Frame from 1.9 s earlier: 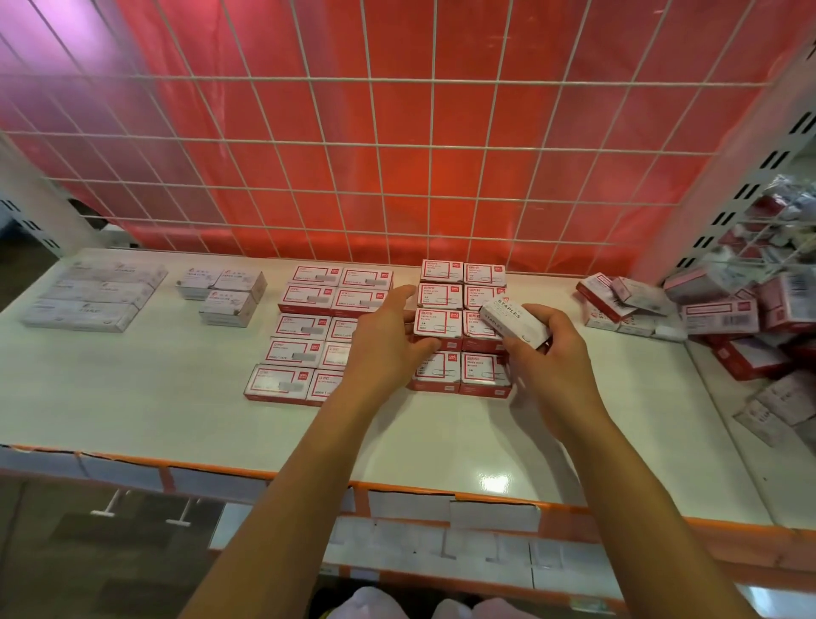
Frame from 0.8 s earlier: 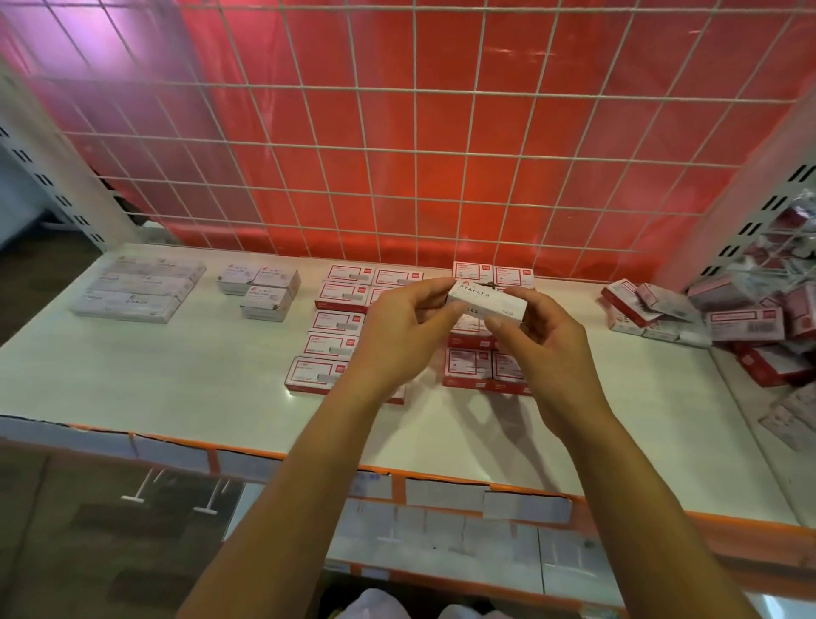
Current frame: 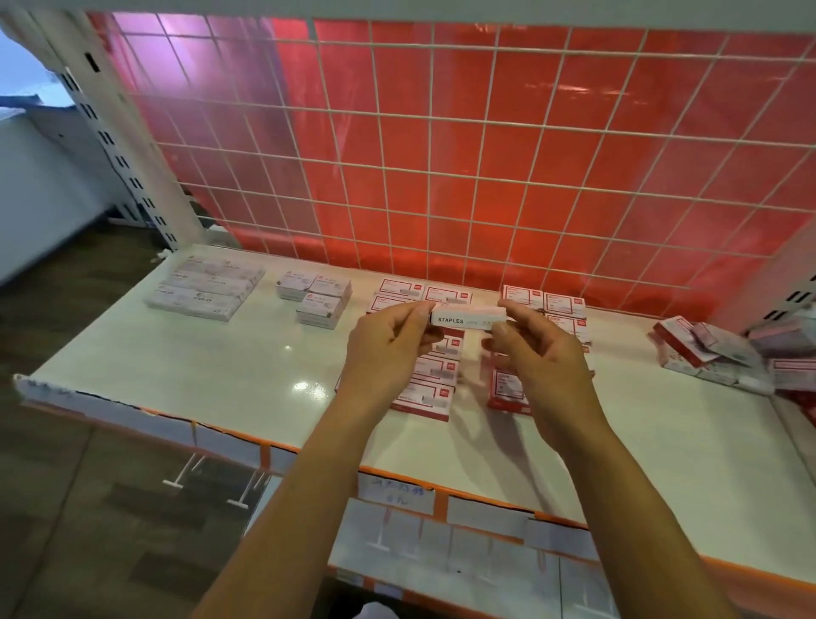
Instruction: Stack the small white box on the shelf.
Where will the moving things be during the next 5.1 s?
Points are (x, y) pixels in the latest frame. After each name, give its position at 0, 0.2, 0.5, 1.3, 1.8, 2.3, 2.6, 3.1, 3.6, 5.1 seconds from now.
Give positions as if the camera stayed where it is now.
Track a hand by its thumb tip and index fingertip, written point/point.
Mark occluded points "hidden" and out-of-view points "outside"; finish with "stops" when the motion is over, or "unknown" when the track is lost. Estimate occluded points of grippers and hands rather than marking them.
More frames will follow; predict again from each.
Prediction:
small white staples box: (467, 318) (449, 320) (436, 316) (402, 293) (383, 291) (371, 292) (360, 296) (335, 300) (291, 307) (273, 308)
left hand: (425, 302)/(442, 303) (411, 303)/(426, 300) (402, 311)/(405, 289) (371, 301)/(376, 269) (349, 293)/(352, 266) (333, 296)/(335, 273) (321, 301)/(326, 277) (301, 309)/(303, 282) (265, 314)/(257, 286) (251, 314)/(245, 279)
right hand: (498, 321)/(497, 296) (473, 337)/(480, 297) (457, 336)/(461, 295) (424, 308)/(428, 275) (395, 306)/(403, 273) (372, 308)/(379, 273) (362, 314)/(371, 277) (336, 315)/(348, 275) (292, 323)/(310, 286) (275, 317)/(294, 278)

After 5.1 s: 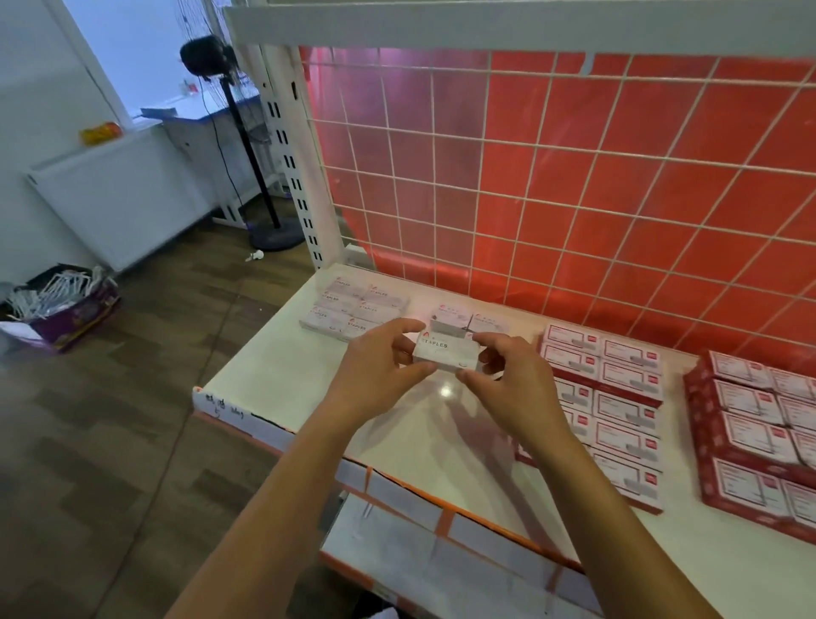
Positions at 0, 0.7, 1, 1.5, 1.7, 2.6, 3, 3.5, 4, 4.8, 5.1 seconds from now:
small white staples box: (446, 351) (345, 345) (313, 352) (307, 343) stops
left hand: (435, 359)/(425, 319) (341, 354)/(341, 316) (310, 362)/(315, 326) (304, 351)/(309, 317) (304, 348)/(306, 321) (306, 342)/(308, 316) (304, 325)/(305, 305) (317, 297)/(316, 295) (327, 287)/(329, 288) (345, 292)/(344, 272) (359, 298)/(365, 273)
right hand: (457, 364)/(473, 322) (351, 357)/(369, 323) (321, 367)/(333, 338) (317, 359)/(327, 334) (315, 355)/(324, 332) (344, 348)/(351, 332) (367, 337)/(381, 319) (376, 322)/(394, 307) (385, 313)/(396, 301) (384, 314)/(401, 299) (388, 316)/(410, 296)

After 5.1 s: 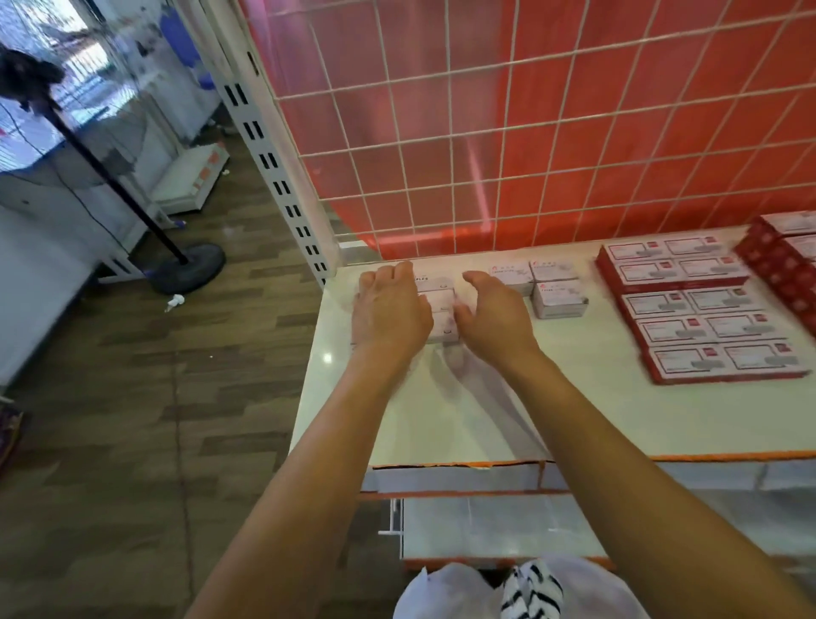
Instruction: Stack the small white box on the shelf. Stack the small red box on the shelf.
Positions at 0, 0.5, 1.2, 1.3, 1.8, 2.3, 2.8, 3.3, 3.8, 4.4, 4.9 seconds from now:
left hand: (416, 291)/(404, 262) (458, 296)/(448, 268) (542, 284)/(534, 262) (569, 281)/(563, 261) (735, 276)/(730, 252) outside/(809, 233) outside outside outside outside outside
right hand: (458, 298)/(466, 269) (477, 316)/(481, 289) (553, 316)/(547, 305) (584, 312)/(579, 300) (755, 313)/(735, 285) outside outside outside outside outside outside

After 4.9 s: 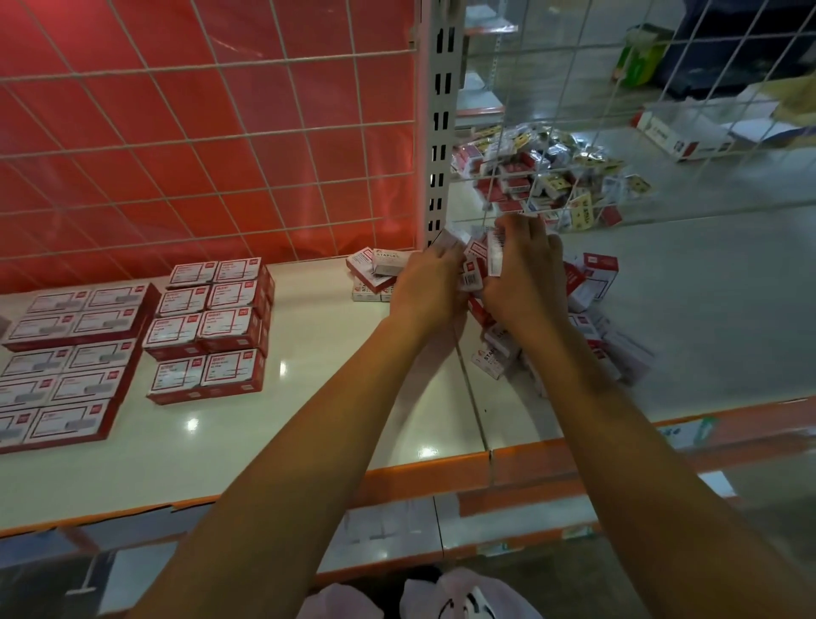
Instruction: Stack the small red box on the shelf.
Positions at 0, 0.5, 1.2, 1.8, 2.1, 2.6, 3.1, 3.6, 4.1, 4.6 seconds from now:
thick red and white box: (493, 254) (501, 253) (400, 277) (302, 301) (263, 322) (196, 352) (223, 359) (228, 362) (238, 357) (236, 355)
flat red and white staples box: (469, 273) (452, 277) (346, 292) (248, 320) (192, 342) (138, 388) (137, 407) (147, 394) (156, 385) (160, 380)
left hand: (468, 290)/(465, 251) (455, 297)/(454, 268) (350, 312)/(339, 264) (250, 339)/(234, 285) (200, 362)/(177, 311) (150, 406)/(129, 359) (147, 424)/(134, 376) (158, 412)/(143, 366) (168, 403)/(155, 359) (169, 397)/(157, 351)
right hand: (490, 269)/(503, 218) (485, 273)/(513, 222) (392, 306)/(405, 246) (287, 334)/(294, 262) (248, 361)/(264, 280) (171, 399)/(183, 327) (205, 379)/(215, 330) (221, 379)/(230, 331) (229, 373)/(249, 325) (216, 377)/(246, 331)

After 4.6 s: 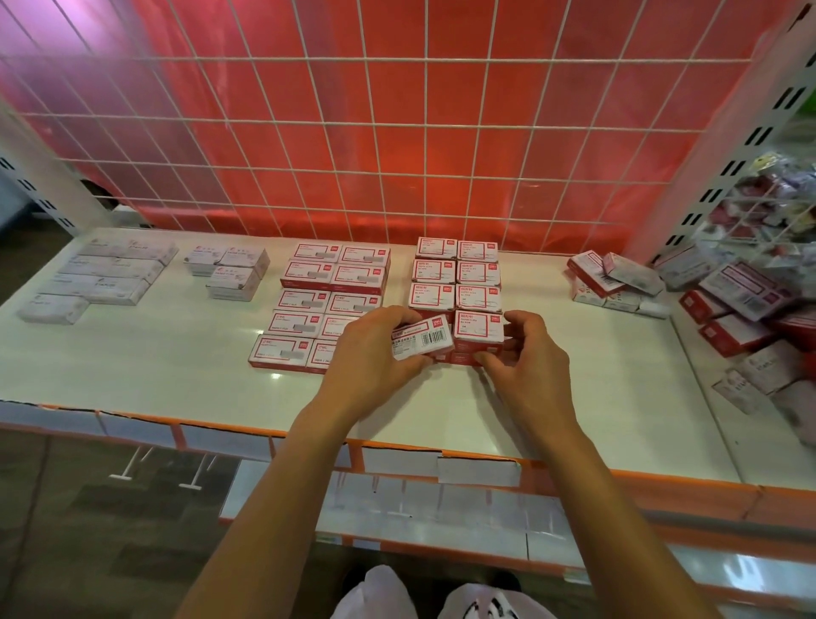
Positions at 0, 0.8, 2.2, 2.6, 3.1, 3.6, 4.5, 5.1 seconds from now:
flat red and white staples box: (421, 338) (395, 302) (346, 306) (317, 313) (282, 317) (297, 301) stops
left hand: (435, 356)/(423, 312) (405, 324)/(400, 269) (338, 330)/(331, 277) (304, 333)/(303, 280) (266, 327)/(271, 286) (286, 309)/(286, 271) (298, 309)/(296, 272) (317, 326)/(316, 289)
right hand: (472, 347)/(499, 310) (412, 312)/(418, 267) (385, 301)/(372, 304) (342, 318)/(350, 285) (314, 332)/(328, 299) (327, 319)/(343, 293) (324, 318)/(337, 290) (340, 326)/(349, 299)

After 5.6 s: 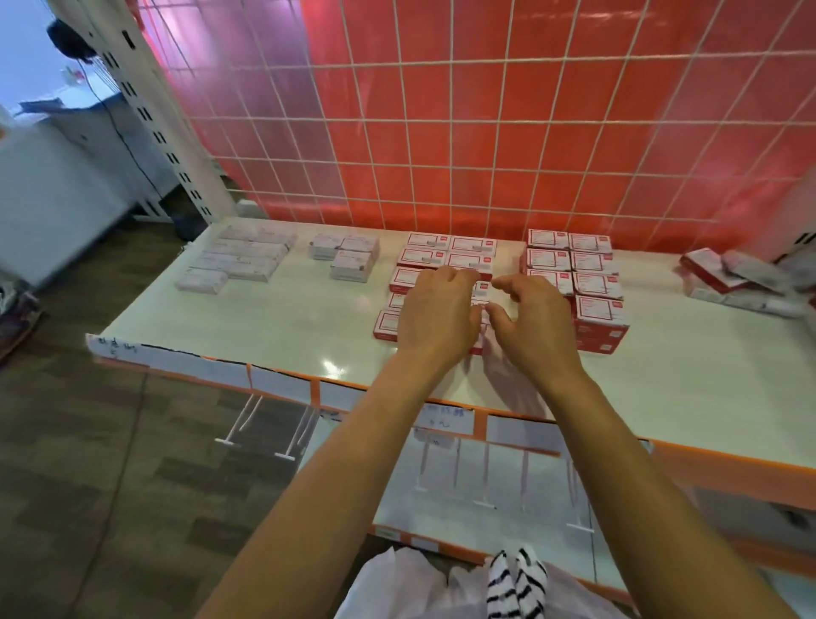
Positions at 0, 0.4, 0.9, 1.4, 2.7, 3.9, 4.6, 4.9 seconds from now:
small white staples box: hidden hidden outside outside outside outside (655, 268) (583, 269)
flat red and white staples box: hidden hidden outside outside outside outside (746, 275) (666, 278)
left hand: (479, 298)/(475, 263) (520, 280)/(518, 247) (589, 284)/(597, 256) (754, 307)/(762, 276) outside (775, 336)/(778, 289) (620, 296)/(624, 245) (551, 293)/(560, 245)
right hand: (488, 302)/(493, 276) (528, 292)/(535, 264) (607, 294)/(614, 264) (763, 327)/(758, 287) outside outside (734, 294)/(754, 251) (657, 292)/(674, 245)

